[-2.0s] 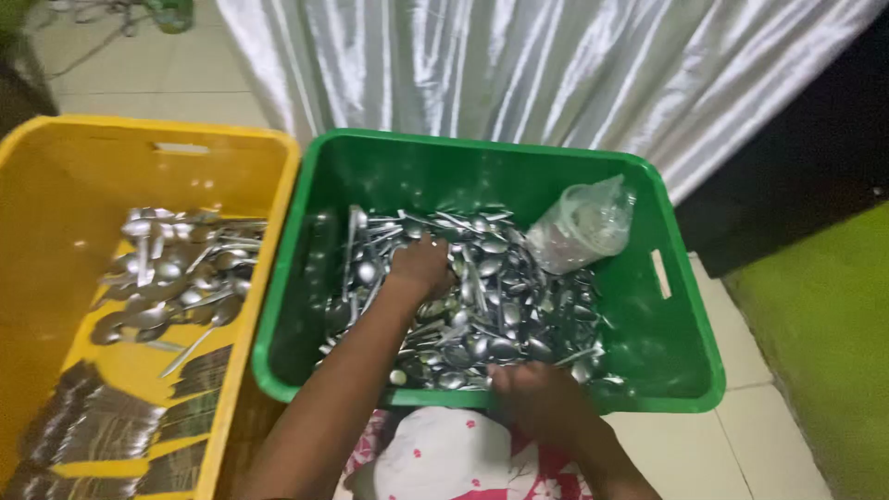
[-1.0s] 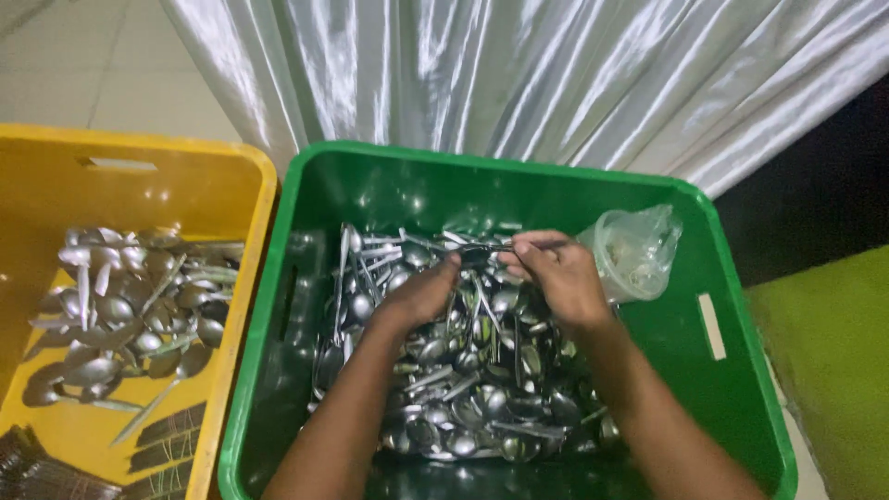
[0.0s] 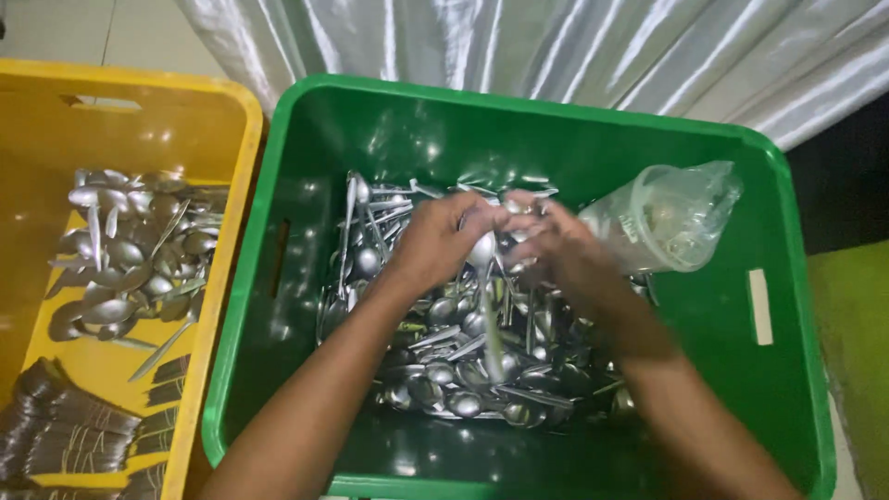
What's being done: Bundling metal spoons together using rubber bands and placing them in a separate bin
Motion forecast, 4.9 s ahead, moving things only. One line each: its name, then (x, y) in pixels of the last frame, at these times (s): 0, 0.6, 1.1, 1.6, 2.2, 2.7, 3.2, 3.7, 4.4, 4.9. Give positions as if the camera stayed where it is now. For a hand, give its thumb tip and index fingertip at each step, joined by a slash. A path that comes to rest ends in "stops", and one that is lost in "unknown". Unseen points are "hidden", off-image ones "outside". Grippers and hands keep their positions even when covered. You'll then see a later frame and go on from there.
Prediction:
bunch of metal spoons: (486, 264) (584, 234) (546, 237) (516, 256) (557, 212) (559, 206) (548, 211) (539, 234) (556, 237) (579, 207)
left hand: (497, 220)/(493, 224) (452, 302)/(435, 296) (449, 252)/(451, 245) (484, 208)/(501, 210) (415, 290)/(420, 286) (426, 175)/(416, 179) (12, 286)/outside (377, 308)/(379, 309) (496, 333)/(515, 265) (441, 309)/(438, 304)
right hand: (528, 236)/(517, 195) (582, 209)/(572, 184) (531, 247)/(516, 225) (510, 242)/(505, 220) (561, 188)/(543, 186) (533, 197)/(524, 191) (526, 204)/(514, 194) (519, 230)/(502, 203) (557, 195)/(555, 164) (548, 186)/(548, 176)

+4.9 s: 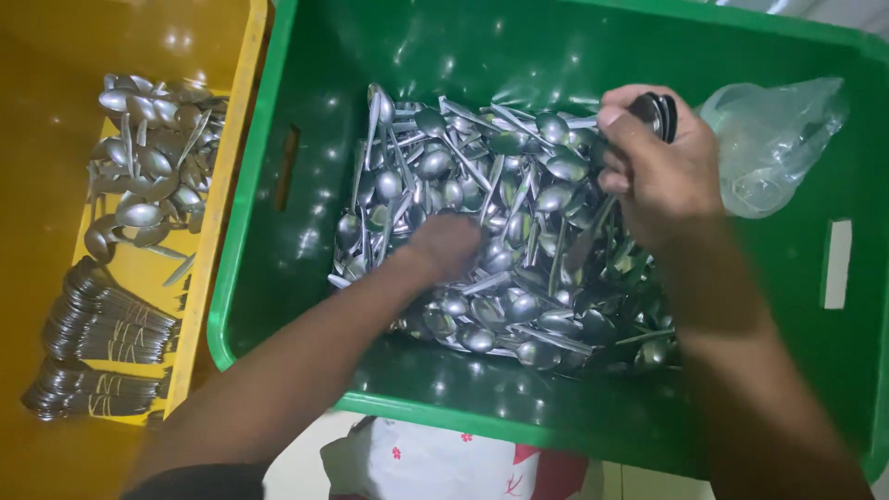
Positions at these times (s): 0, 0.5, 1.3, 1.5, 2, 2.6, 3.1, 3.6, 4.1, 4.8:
bunch of metal spoons: (642, 146) (583, 191) (640, 162) (626, 187) (623, 167) (637, 181) (610, 167) (523, 209) (574, 189) (630, 178)
left hand: (466, 255)/(463, 250) (562, 222)/(561, 206) (484, 266)/(476, 260) (509, 164)/(485, 167) (546, 263)/(562, 196) (412, 228)/(431, 194) (455, 160)/(480, 155) (487, 185)/(511, 184) (427, 215)/(420, 203) (454, 233)/(450, 223)
right hand: (607, 118)/(610, 105) (594, 127)/(558, 124) (639, 144)/(646, 83) (617, 126)/(625, 115) (642, 123)/(623, 100) (653, 132)/(651, 94) (563, 152)/(565, 141) (497, 226)/(494, 182) (598, 171)/(567, 123) (661, 141)/(675, 74)

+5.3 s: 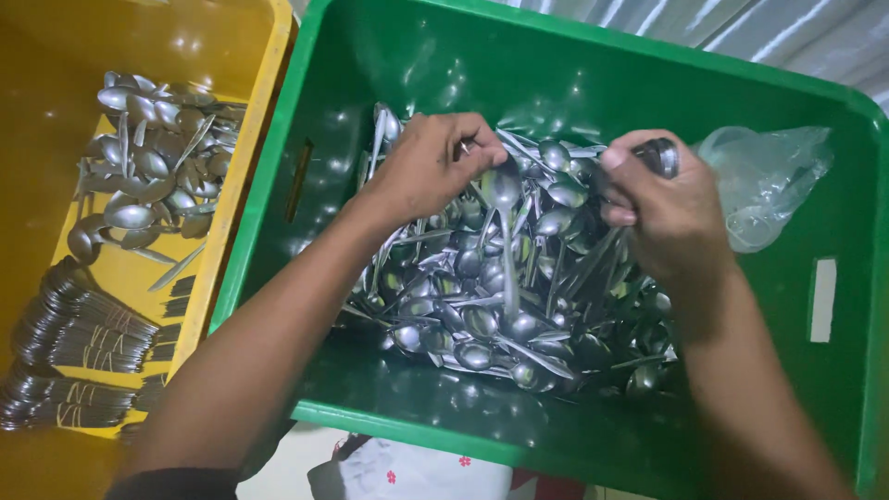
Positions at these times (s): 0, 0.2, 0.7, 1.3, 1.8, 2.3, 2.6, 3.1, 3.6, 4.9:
bunch of metal spoons: (632, 201) (577, 223) (610, 225) (573, 242) (662, 205) (643, 202) (600, 200) (635, 184) (630, 193) (640, 202)
metal spoon: (506, 222) (573, 258) hidden hidden hidden hidden hidden hidden hidden hidden
metal spoon: hidden hidden hidden (632, 256) (687, 219) hidden hidden hidden hidden hidden
metal spoon: hidden hidden hidden hidden hidden (518, 147) (527, 189) (626, 214) hidden hidden
left hand: (500, 158)/(493, 161) (528, 182)/(536, 182) (467, 260)/(466, 227) (577, 216)/(579, 191) (461, 240)/(468, 225) (528, 153)/(509, 180) (527, 149)/(525, 177) (424, 205)/(429, 198) (439, 184)/(438, 178) (418, 167)/(404, 165)
right hand: (612, 157)/(616, 164) (541, 218)/(555, 201) (614, 183)/(609, 153) (586, 161)/(591, 173) (681, 182)/(696, 116) (597, 182)/(613, 129) (548, 207)/(568, 134) (662, 160)/(646, 116) (655, 144)/(658, 110) (674, 118)/(689, 86)

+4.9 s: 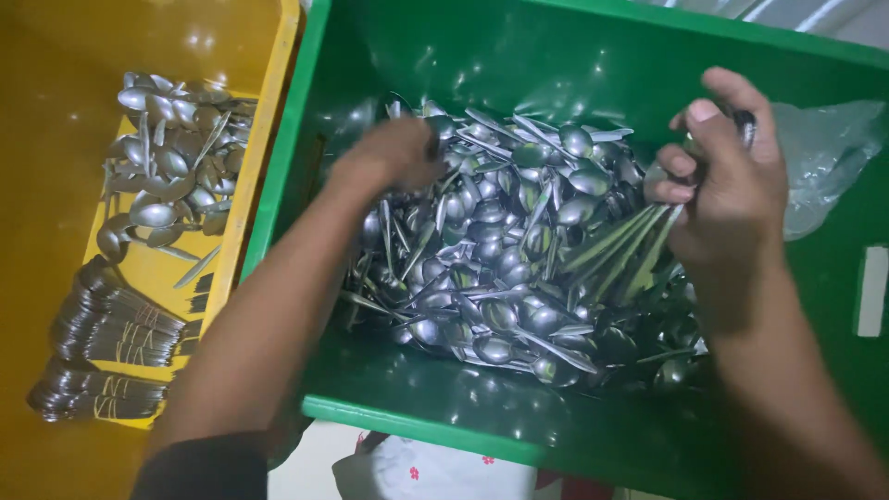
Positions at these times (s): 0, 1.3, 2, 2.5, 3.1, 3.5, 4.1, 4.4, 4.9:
bunch of metal spoons: (667, 201) (670, 204) (685, 190) (703, 200) (684, 209) (693, 208) (563, 219) (582, 256) (635, 229)
left hand: (434, 170)/(421, 168) (413, 231)/(420, 214) (653, 276)/(668, 242) (450, 178)/(445, 166) (432, 252)/(415, 252) (456, 212)/(431, 219) (554, 159)/(547, 220) (602, 169)/(603, 196) (587, 150)/(576, 190)
right hand: (702, 112)/(718, 77) (677, 138)/(697, 113) (701, 150)/(679, 139) (749, 128)/(760, 107) (715, 138)/(723, 115) (713, 141)/(725, 114) (559, 228)/(562, 203) (557, 207)/(560, 226) (629, 156)/(631, 142)

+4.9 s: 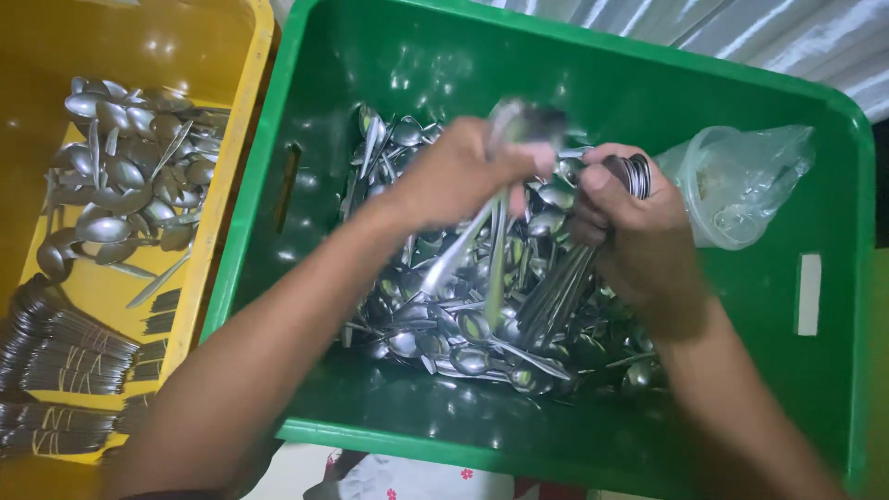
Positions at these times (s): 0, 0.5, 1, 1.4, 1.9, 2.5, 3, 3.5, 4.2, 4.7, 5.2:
bunch of metal spoons: (590, 236) (617, 201) (568, 226) (591, 211) (561, 253) (612, 226) (613, 230) (600, 226) (605, 226) (607, 224) (649, 209)
metal spoon: hidden hidden hidden hidden hidden hidden hidden (512, 198) (561, 209) hidden hidden
left hand: (544, 162)/(535, 200) (530, 161)/(530, 201) (562, 195)/(530, 222) (512, 123)/(499, 203) (550, 172)/(518, 241) (413, 222)/(432, 183) (432, 233)/(447, 211) (512, 137)/(504, 175) (546, 183)/(558, 202) (540, 181)/(579, 165) (585, 254)/(604, 193)
right hand: (582, 168)/(584, 155) (653, 132)/(656, 125) (577, 178)/(580, 174) (636, 142)/(626, 121) (555, 219)/(565, 182) (623, 190)/(634, 146) (622, 198)/(622, 153) (587, 175)/(595, 162) (582, 193)/(599, 154) (643, 144)/(635, 150) (659, 167)/(690, 128)

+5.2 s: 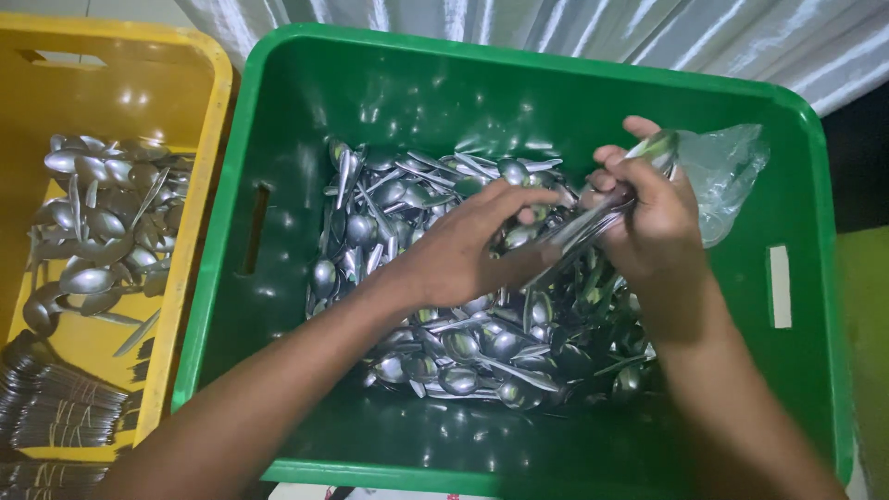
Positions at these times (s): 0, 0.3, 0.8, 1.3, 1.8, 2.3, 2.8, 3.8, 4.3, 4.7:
bunch of metal spoons: (604, 208) (571, 218) (620, 210) (660, 213) (627, 201) (678, 183) (603, 210) (568, 231) (560, 252) (580, 242)
left hand: (544, 258)/(558, 197) (543, 298)/(540, 262) (522, 256)/(511, 274) (537, 300)/(511, 315) (542, 222)/(561, 259) (507, 262)/(507, 274) (495, 197)/(510, 190) (553, 300)/(534, 288) (536, 284)/(529, 272) (559, 250)/(534, 270)
right hand: (612, 167)/(638, 126) (558, 181)/(577, 137) (632, 139)/(649, 108) (677, 128)/(692, 121) (639, 129)/(651, 126) (757, 109)/(772, 106) (544, 218)/(576, 178) (540, 188)/(554, 161) (549, 176)/(560, 158) (613, 145)/(615, 131)

